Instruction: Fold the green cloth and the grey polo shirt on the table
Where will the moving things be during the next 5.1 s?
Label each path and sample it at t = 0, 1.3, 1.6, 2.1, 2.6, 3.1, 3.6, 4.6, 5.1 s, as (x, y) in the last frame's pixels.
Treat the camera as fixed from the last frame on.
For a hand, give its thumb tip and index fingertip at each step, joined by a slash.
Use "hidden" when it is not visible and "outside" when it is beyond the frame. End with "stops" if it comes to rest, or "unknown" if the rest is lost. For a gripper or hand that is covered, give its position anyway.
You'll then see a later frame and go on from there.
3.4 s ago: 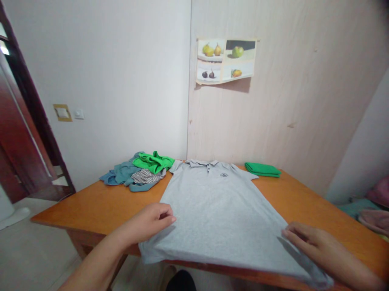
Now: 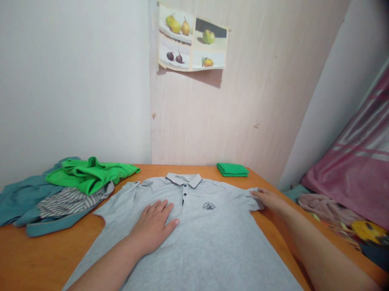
grey polo shirt: (188, 234) (189, 234) (191, 233) (189, 229) (189, 224) (188, 221) (188, 220) (181, 221) (189, 225)

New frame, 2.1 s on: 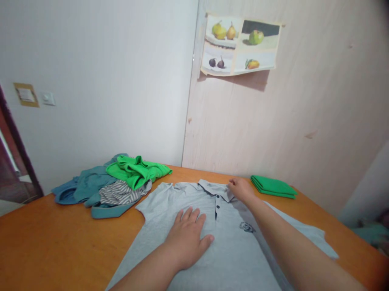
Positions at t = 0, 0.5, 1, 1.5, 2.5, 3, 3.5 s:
grey polo shirt: (221, 246) (219, 239) (218, 234) (218, 233) (211, 234) (219, 240) (224, 246)
right hand: (230, 184)/(229, 183) (209, 183)/(210, 180) (213, 179)/(212, 176) (206, 181)/(206, 183) (180, 183)/(179, 183) (230, 171)/(228, 173) (238, 189)/(239, 190)

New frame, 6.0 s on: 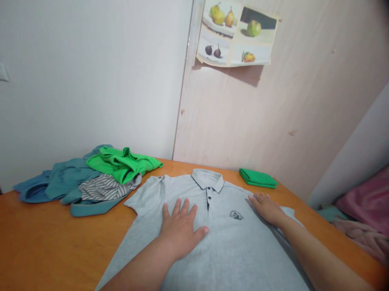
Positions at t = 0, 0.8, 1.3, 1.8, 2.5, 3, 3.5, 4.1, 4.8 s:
grey polo shirt: (213, 241) (209, 250) (209, 250) (203, 250) (202, 251) (203, 247) (200, 236) (198, 230) (199, 230)
left hand: (207, 228)/(197, 207) (210, 232)/(198, 207) (207, 229)/(196, 208) (158, 184)/(154, 183) (136, 186)/(137, 182) (179, 201)/(177, 195) (174, 177)/(172, 179) (180, 179)/(179, 178) (183, 174)/(183, 175)

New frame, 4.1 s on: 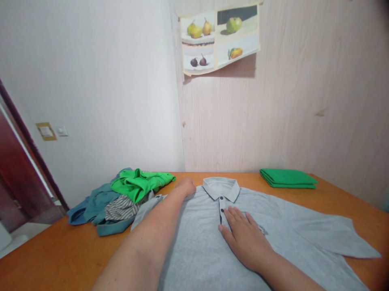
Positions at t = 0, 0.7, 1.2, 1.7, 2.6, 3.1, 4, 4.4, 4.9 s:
left hand: (194, 190)/(193, 190) (196, 185)/(197, 185) (184, 186)/(183, 187) (184, 188)/(182, 185) (202, 190)/(201, 192) (208, 186)/(205, 183) (220, 188)/(210, 181) (232, 188)/(232, 181) (237, 184)/(234, 183)

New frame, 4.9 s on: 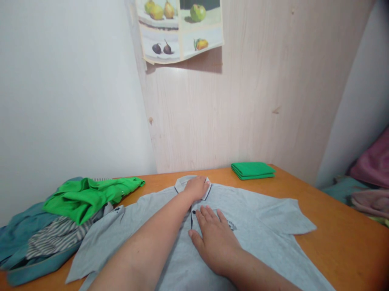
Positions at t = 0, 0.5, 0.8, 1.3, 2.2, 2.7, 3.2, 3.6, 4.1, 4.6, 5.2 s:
grey polo shirt: (191, 254) (190, 252) (191, 254) (191, 253) (203, 256) (204, 257) (204, 255) (205, 257) stops
left hand: (209, 183)/(207, 181) (205, 181)/(208, 173) (205, 181)/(207, 176) (211, 188)/(212, 182) stops
right hand: (191, 230)/(196, 212) (191, 230)/(196, 211) (191, 230)/(196, 211) (191, 230)/(196, 211) (259, 178)/(256, 175) (292, 218)/(303, 222) (277, 203)/(282, 214) (318, 230)/(322, 233) (285, 202)/(287, 203) (281, 189)/(280, 190) (227, 197)/(231, 187)

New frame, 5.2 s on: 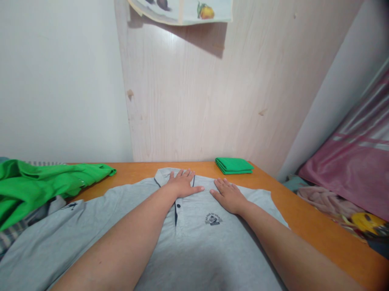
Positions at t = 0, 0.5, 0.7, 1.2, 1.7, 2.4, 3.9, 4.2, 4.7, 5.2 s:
left hand: (204, 189)/(196, 174) (205, 184)/(203, 183) (205, 187)/(203, 182) (210, 192)/(205, 180) unknown
right hand: (211, 192)/(215, 181) (211, 191)/(214, 182) (211, 192)/(214, 184) (219, 190)/(226, 183) (228, 192)/(235, 186) (205, 208)/(212, 193) (205, 206)/(211, 192) (209, 207)/(211, 198) (212, 207)/(211, 199) (234, 194)/(226, 190)

